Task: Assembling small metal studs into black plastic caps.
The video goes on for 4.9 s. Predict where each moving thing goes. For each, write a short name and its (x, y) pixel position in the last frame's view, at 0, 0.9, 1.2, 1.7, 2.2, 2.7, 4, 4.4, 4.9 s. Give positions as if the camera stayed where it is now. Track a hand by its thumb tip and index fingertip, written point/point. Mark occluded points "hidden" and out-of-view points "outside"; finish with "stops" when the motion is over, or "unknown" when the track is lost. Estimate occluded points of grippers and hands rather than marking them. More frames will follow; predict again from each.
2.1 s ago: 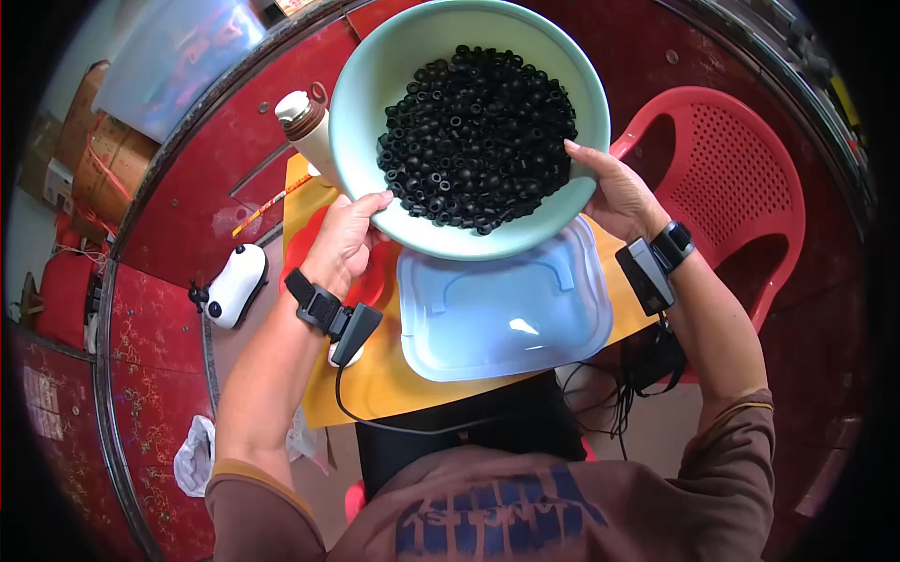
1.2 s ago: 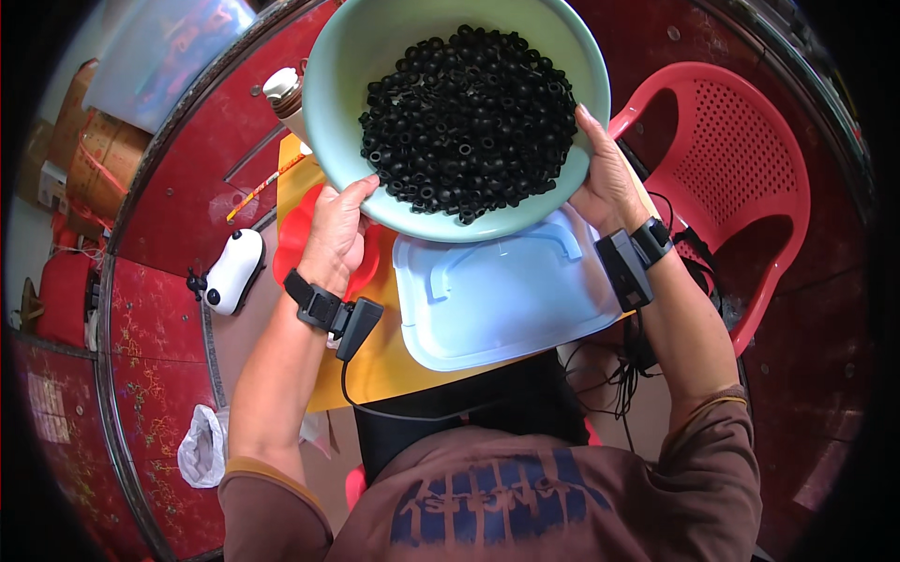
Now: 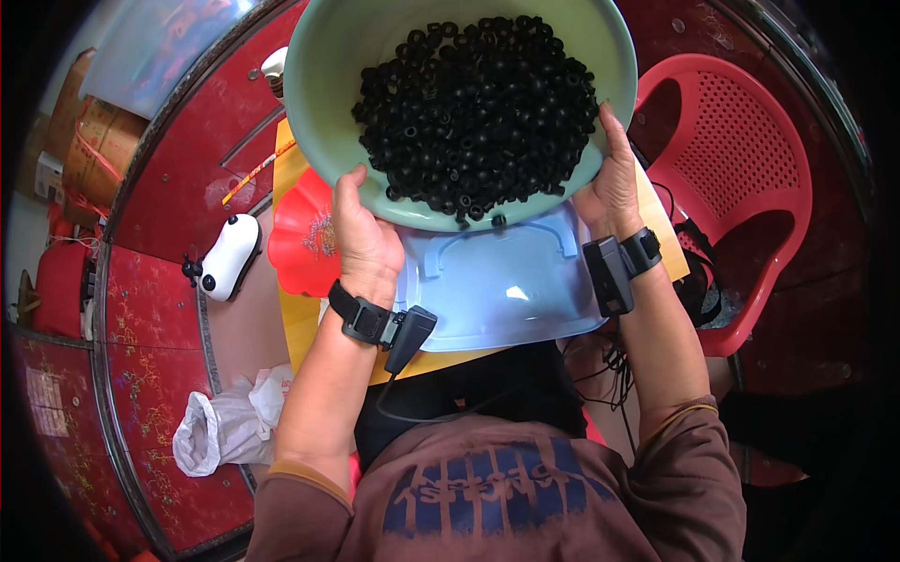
light green plastic basin: (460, 81) (452, 95) (445, 90) (444, 86) (440, 92) (432, 98) (434, 92) (438, 86) (433, 82)
left hand: (360, 165)/(368, 151) (350, 177)/(363, 166) (364, 178)/(365, 170) (361, 185)/(360, 175) (349, 192)/(350, 175) (340, 206)/(341, 188) (344, 206)/(341, 182) (343, 199)/(340, 174) (335, 194)/(333, 169)
right hand: (605, 106)/(577, 95) (603, 107)/(576, 98) (603, 107)/(573, 96) (594, 111)/(577, 97) (564, 133)/(558, 124) (555, 145)/(554, 133) (579, 134)/(576, 118) (581, 134)/(579, 118) (579, 136)/(575, 131)

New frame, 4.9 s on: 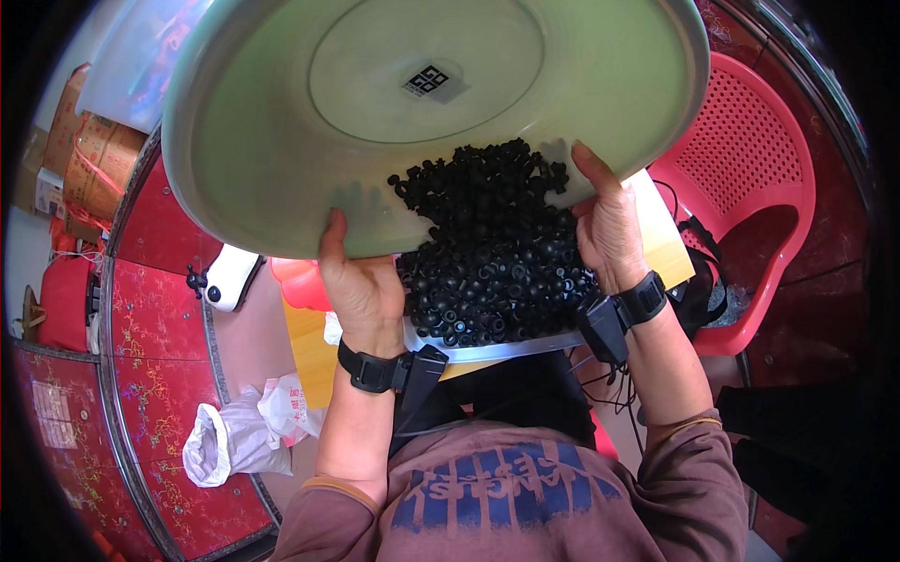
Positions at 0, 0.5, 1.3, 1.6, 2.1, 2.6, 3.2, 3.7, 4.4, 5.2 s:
light green plastic basin: (432, 93) (422, 90) (406, 85) (404, 84) (402, 78) (401, 79) (423, 101) (518, 30) (523, 58) (516, 70)
left hand: (337, 211)/(334, 185) (327, 211)/(331, 187) (316, 208)/(325, 183) (315, 207)/(324, 181) (313, 204)/(322, 177) (322, 204)/(322, 178) (325, 196)/(331, 170) (358, 242)/(359, 208) (415, 353)/(390, 301) (425, 353)/(399, 305)
right hand: (582, 144)/(577, 137) (568, 149)/(558, 137) (539, 163)/(530, 151) (543, 161)/(532, 149) (542, 160)/(532, 144) (540, 163)/(532, 143) (569, 146)/(559, 125) (610, 119)/(585, 118) (584, 99)/(573, 130) (579, 96)/(573, 139)

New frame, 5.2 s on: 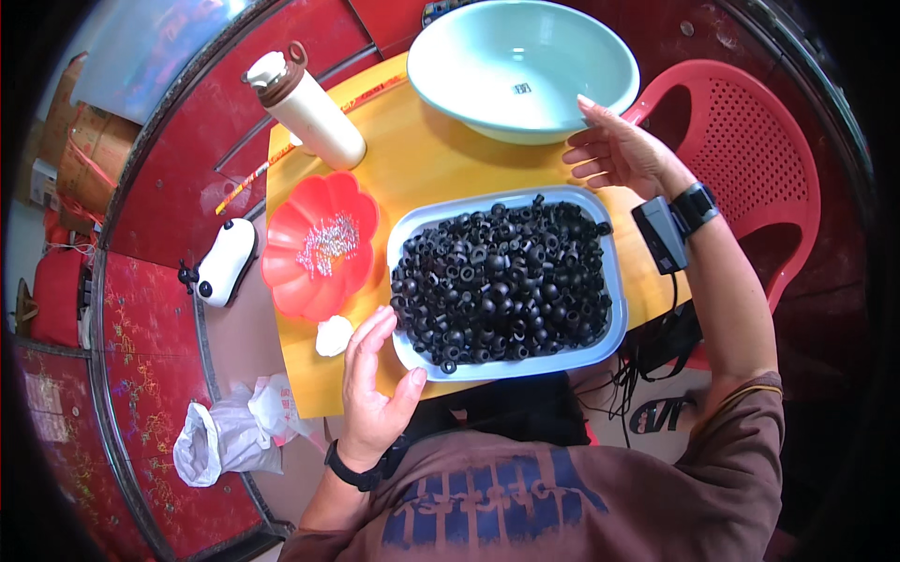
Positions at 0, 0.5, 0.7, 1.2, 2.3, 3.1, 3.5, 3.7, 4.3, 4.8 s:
light green plastic basin: (522, 73) (511, 171) stops
left hand: (418, 370)/(391, 320) (451, 370)/(393, 306) (459, 369)/(399, 301) (470, 358)/(411, 291) outside/(521, 561) (443, 389)/(460, 367) (450, 366)/(458, 349) (452, 349)/(450, 337) (458, 327)/(448, 310) (459, 322)/(446, 310)
right hand: (586, 103)/(577, 147) (628, 253)/(616, 248) (616, 260)/(607, 244) (614, 256)/(611, 214) (619, 253)/(610, 229) (612, 257)/(613, 218) (614, 259)/(615, 218) (613, 259)/(613, 220) (612, 259)/(613, 219) (628, 274)/(626, 238)

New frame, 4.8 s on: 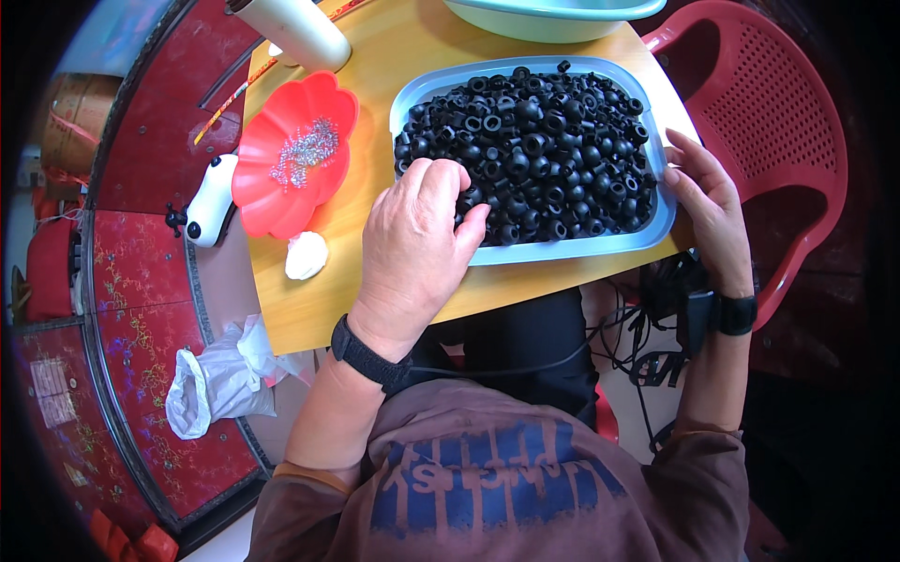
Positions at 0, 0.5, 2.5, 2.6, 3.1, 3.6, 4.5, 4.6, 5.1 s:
black plastic cap: (471, 198) (490, 254) (421, 383) (396, 381) hidden hidden (264, 296) (264, 287) (256, 289)
left hand: (473, 209)/(459, 190) (481, 268)/(477, 241) (463, 410)/(446, 354) (437, 405)/(411, 349) (406, 561)/(421, 546) outside (274, 286)/(276, 275) (276, 276)/(277, 269) (266, 276)/(266, 275)
right hand: (671, 170)/(665, 134) (623, 284)/(628, 200) (446, 381)/(424, 322) (417, 369)/(395, 330) (419, 370)/(408, 353) (428, 378)/(424, 356) (554, 359)/(519, 353) (561, 355)/(525, 347) (580, 363)/(543, 347)

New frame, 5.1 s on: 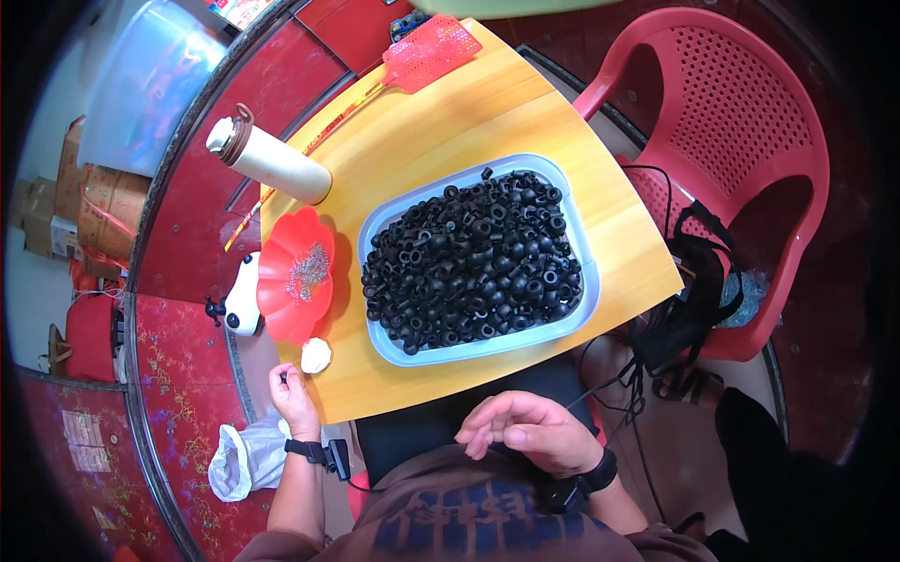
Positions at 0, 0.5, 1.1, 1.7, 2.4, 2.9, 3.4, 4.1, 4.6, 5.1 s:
crumpled white tissue: (315, 355) (315, 355) (315, 355) (315, 355) (315, 355) (315, 355) (315, 355) (319, 349) (212, 363) (353, 204)
clear plastic bin of black caps: (288, 342) (288, 342) (288, 342) (345, 304) (322, 314) (326, 333) (305, 344) hidden hidden hidden
left hand: (290, 367)/(291, 366) (292, 367)/(292, 364) (281, 398)/(291, 392) (343, 362)/(357, 363) (375, 347)/(385, 346) (358, 397)/(365, 396) (284, 412)/(284, 410) (324, 362)/(315, 346) (210, 372)/(211, 360) (337, 222)/(331, 210)
right hand: (507, 432)/(474, 420) (487, 408)/(466, 395) (363, 415)/(362, 402) (381, 377)/(381, 383) (369, 411)/(362, 406) (429, 399)/(426, 389) (519, 334)/(486, 349) (532, 320)/(499, 333) (692, 337)/(654, 300) outside

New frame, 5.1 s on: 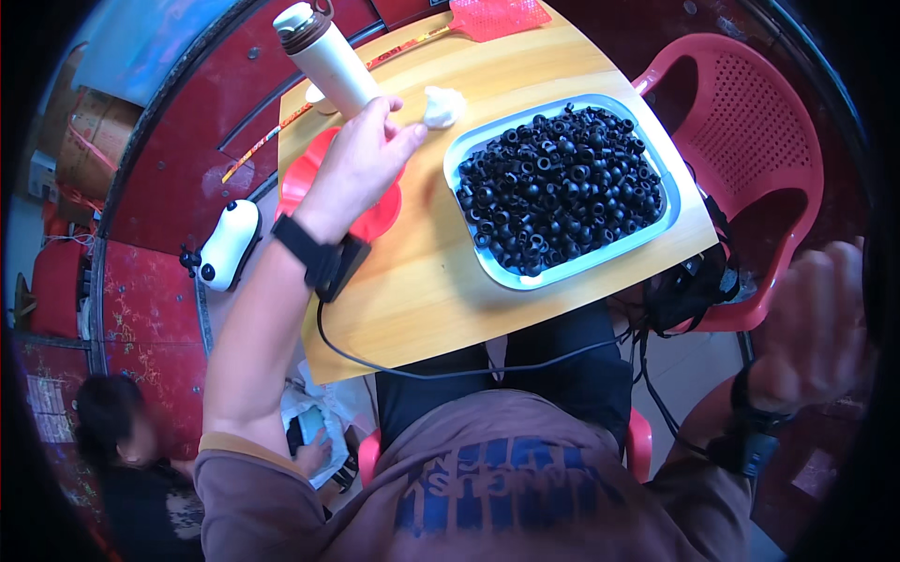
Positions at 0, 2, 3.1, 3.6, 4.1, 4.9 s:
black plastic cap: hidden (526, 246) (530, 314) (520, 329) (509, 341) (481, 318)
left hand: (412, 132)/(398, 124) (503, 287)/(506, 264) (513, 335)/(517, 292) (509, 351)/(516, 304) (467, 347)/(458, 304) (374, 276)/(369, 266)

